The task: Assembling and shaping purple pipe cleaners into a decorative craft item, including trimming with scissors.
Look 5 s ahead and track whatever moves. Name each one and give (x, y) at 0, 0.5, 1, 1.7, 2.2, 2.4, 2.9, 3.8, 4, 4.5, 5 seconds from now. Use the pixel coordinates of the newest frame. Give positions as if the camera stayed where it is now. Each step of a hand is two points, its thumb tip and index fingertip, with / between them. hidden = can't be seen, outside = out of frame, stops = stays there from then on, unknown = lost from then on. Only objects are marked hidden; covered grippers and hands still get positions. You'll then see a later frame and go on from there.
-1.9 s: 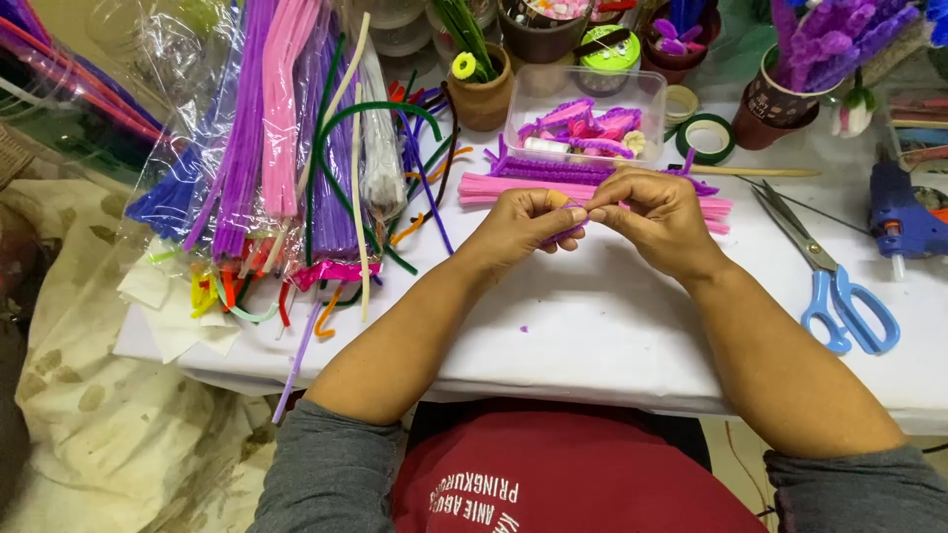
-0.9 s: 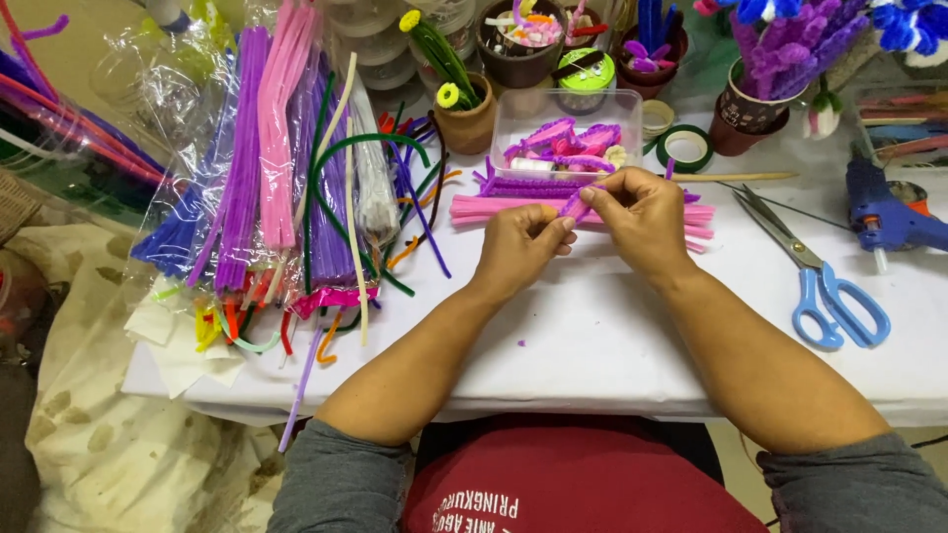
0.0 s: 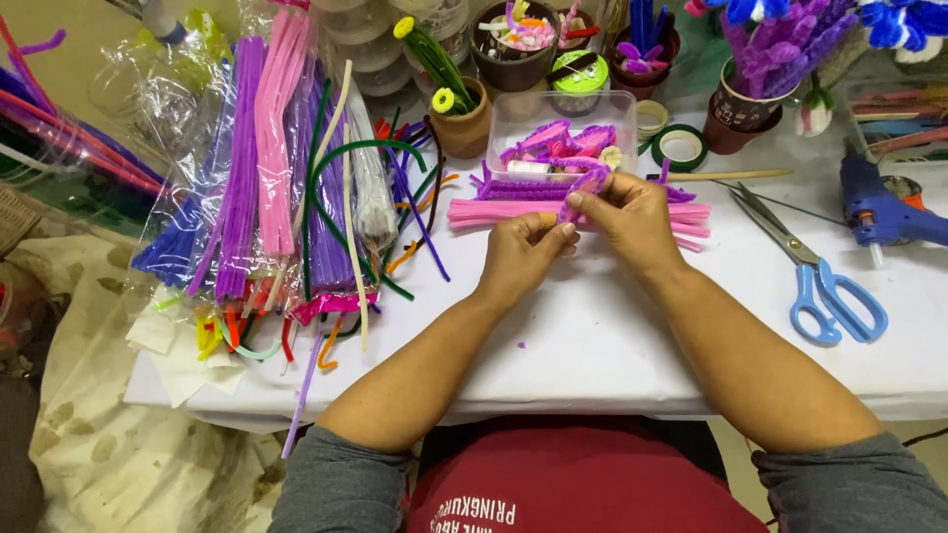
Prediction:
purple and pink pipe cleaner petal: (582, 194) (577, 199) (573, 193) (593, 143) stops
pink pipe cleaner: hidden hidden hidden hidden hidden hidden hidden hidden hidden (581, 205) (637, 136)
left hand: (579, 225)/(578, 225) (570, 222)/(573, 224) (543, 196)/(543, 182) (512, 192)/(517, 177) (529, 218)/(531, 208) (535, 221)/(535, 217) (551, 228)/(556, 218) (574, 271)/(580, 252) (572, 271)/(579, 249) (579, 270)/(584, 246) (591, 278)/(585, 218)
right hand: (560, 196)/(570, 197) (567, 176)/(576, 179) (597, 172)/(589, 159) (584, 218)/(587, 210) (586, 209)/(591, 220) (581, 205)/(591, 211) (587, 207)/(595, 209) (585, 206)/(583, 208) (585, 207)/(583, 208) (589, 204)/(588, 204) (641, 152)/(636, 147)

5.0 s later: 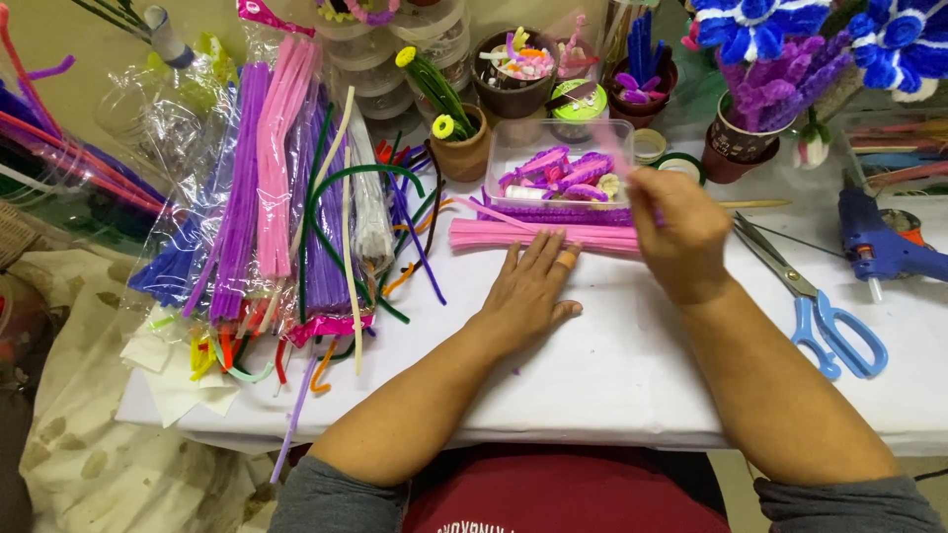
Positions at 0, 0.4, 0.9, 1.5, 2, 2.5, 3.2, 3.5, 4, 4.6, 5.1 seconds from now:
pink pipe cleaner: (625, 170) (525, 218) (480, 207) (498, 233) (557, 291) (557, 289) (568, 156) (532, 216) (488, 271) (498, 280) (492, 281)
blue-handled scissors: (809, 295) (809, 295) (809, 295) (809, 295) (809, 295) (809, 295) (809, 295) (809, 295) (809, 295) (804, 294) (825, 350)
left hand: (582, 307)/(577, 246) (535, 224)/(540, 207) (429, 180)/(440, 171) (461, 193)/(456, 165) (545, 259)/(557, 234) (541, 257)/(559, 238) (518, 223)/(506, 199) (518, 228)/(567, 221) (437, 199)/(513, 210) (487, 207)/(530, 260) (486, 213)/(528, 266)
right hand: (630, 185)/(624, 181) (557, 244)/(550, 248) (574, 237)/(570, 216) (592, 225)/(588, 220) (621, 219)/(624, 167) (616, 221)/(616, 190) (620, 202)/(623, 200) (545, 279)/(544, 287) (501, 340)/(500, 336) (813, 343)/(827, 334) (831, 410)/(854, 405)

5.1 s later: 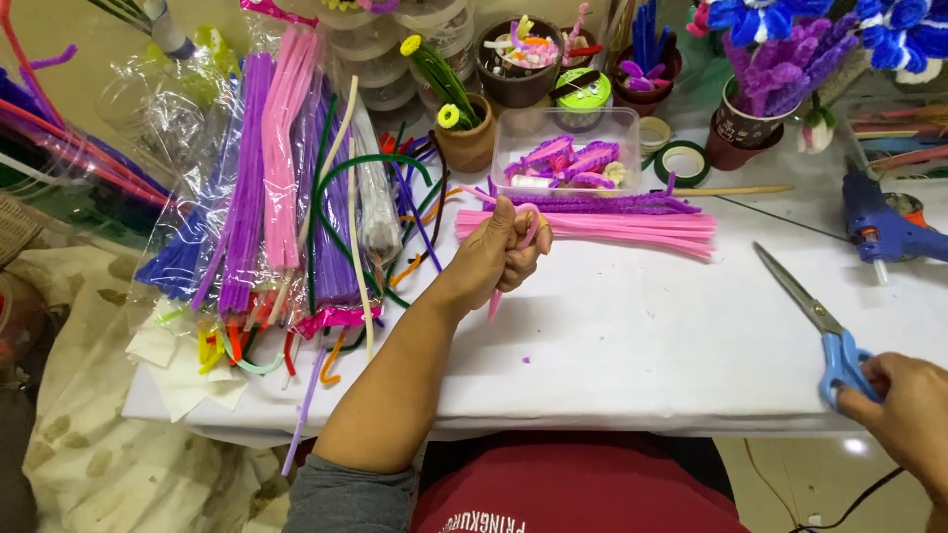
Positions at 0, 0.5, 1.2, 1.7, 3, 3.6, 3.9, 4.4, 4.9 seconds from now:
pink pipe cleaner: (508, 266) (526, 270) (562, 269) (571, 274) (536, 276) (540, 284) (541, 286) (536, 259) (558, 262)
blue-handled scissors: (832, 333) (638, 383) (607, 335) (610, 334) (816, 297) (814, 257) stops
left hand: (502, 197)/(543, 251) (524, 211)/(555, 266) (578, 251)/(594, 293) (587, 266)/(589, 305) (540, 217)/(571, 277) (544, 221)/(577, 289) (544, 214)/(571, 293) (534, 210)/(565, 262) (557, 215)/(577, 277)
right hand: (839, 393)/(861, 387) (695, 446)/(644, 434) (652, 390)/(600, 396) (657, 387)/(598, 396) (802, 345)/(835, 333) (644, 263)/(639, 235) (581, 257)/(563, 243) (570, 258)/(562, 215) (564, 260)/(560, 247)

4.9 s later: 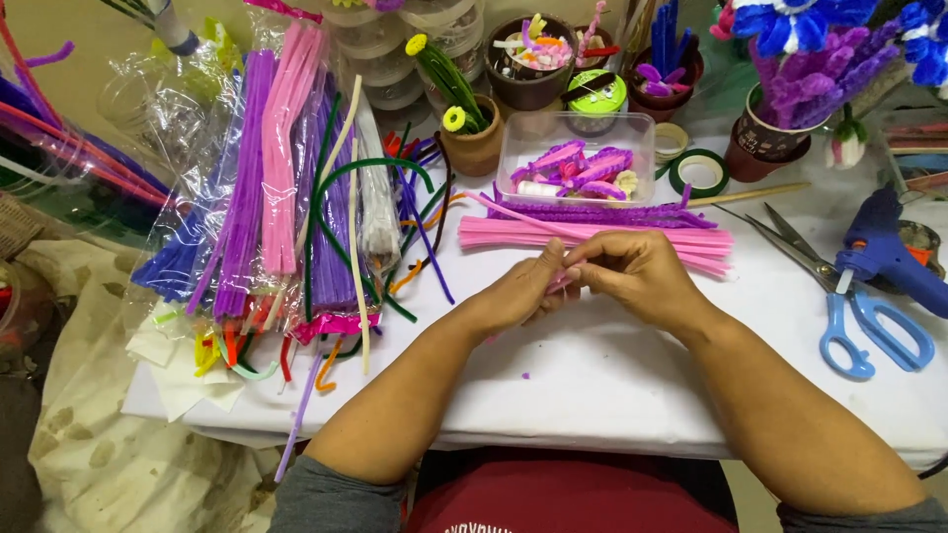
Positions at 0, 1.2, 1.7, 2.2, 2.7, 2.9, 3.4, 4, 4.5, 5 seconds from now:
pink pipe cleaner: (560, 278) (578, 243) (575, 256) (585, 252) (587, 254) stops
left hand: (560, 230)/(580, 294) (577, 255)/(579, 249) (564, 244)/(563, 243) (585, 260)/(586, 257) (586, 269)/(584, 263) (587, 268)/(585, 261) (587, 272)/(587, 266) stops
right hand: (566, 277)/(562, 263) (587, 247)/(590, 241) (598, 252)/(602, 254) (595, 238)/(602, 239) (596, 239)/(606, 233) (604, 227)/(611, 227) (604, 227)/(611, 230) (604, 228)/(611, 232) (596, 241)/(601, 244) (587, 251)/(593, 246)

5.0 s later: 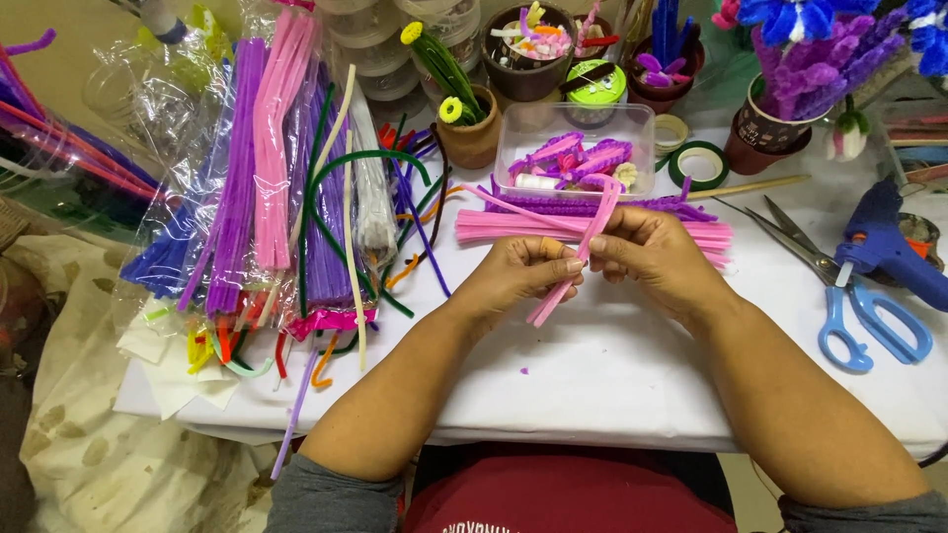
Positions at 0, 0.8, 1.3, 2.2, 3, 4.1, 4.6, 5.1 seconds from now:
pink pipe cleaner: (582, 255) (578, 256) (577, 250) (581, 249) (565, 263) stops
left hand: (580, 265)/(579, 263) (576, 274)/(573, 266) (571, 260)/(571, 253) (563, 243)/(558, 264) (554, 257)/(559, 266) (553, 268)/(555, 262) stops
right hand: (585, 244)/(591, 239) (574, 253)/(584, 255) (575, 249)/(583, 244) (585, 252)/(581, 238) (580, 255)/(580, 255) (607, 222)/(601, 205) (610, 225)/(597, 223) (570, 259)/(567, 254)

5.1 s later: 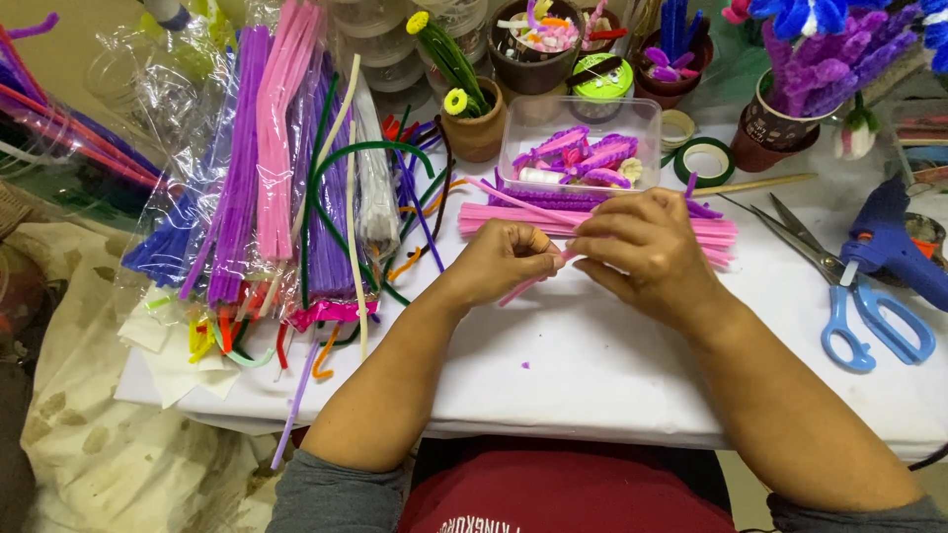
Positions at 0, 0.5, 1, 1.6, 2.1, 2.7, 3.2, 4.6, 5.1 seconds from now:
pink pipe cleaner: (564, 256) (563, 256) (564, 254) (570, 261) (553, 238) (560, 244) (562, 249) (568, 239) (582, 235)
left hand: (556, 268)/(559, 261) (563, 264)/(564, 258) (565, 262)/(564, 255) (585, 239)/(576, 237) (557, 218)/(554, 219) (572, 248)/(563, 225) (570, 249)/(569, 240) (574, 227)/(573, 227) (572, 230)/(571, 233)
right hand: (575, 254)/(572, 249) (575, 246)/(575, 250) (574, 241)/(579, 249) (585, 230)/(583, 232) (588, 230)/(587, 219) (578, 244)/(572, 236) (580, 237)/(578, 236) (578, 230)/(580, 225) (586, 222)/(584, 223)

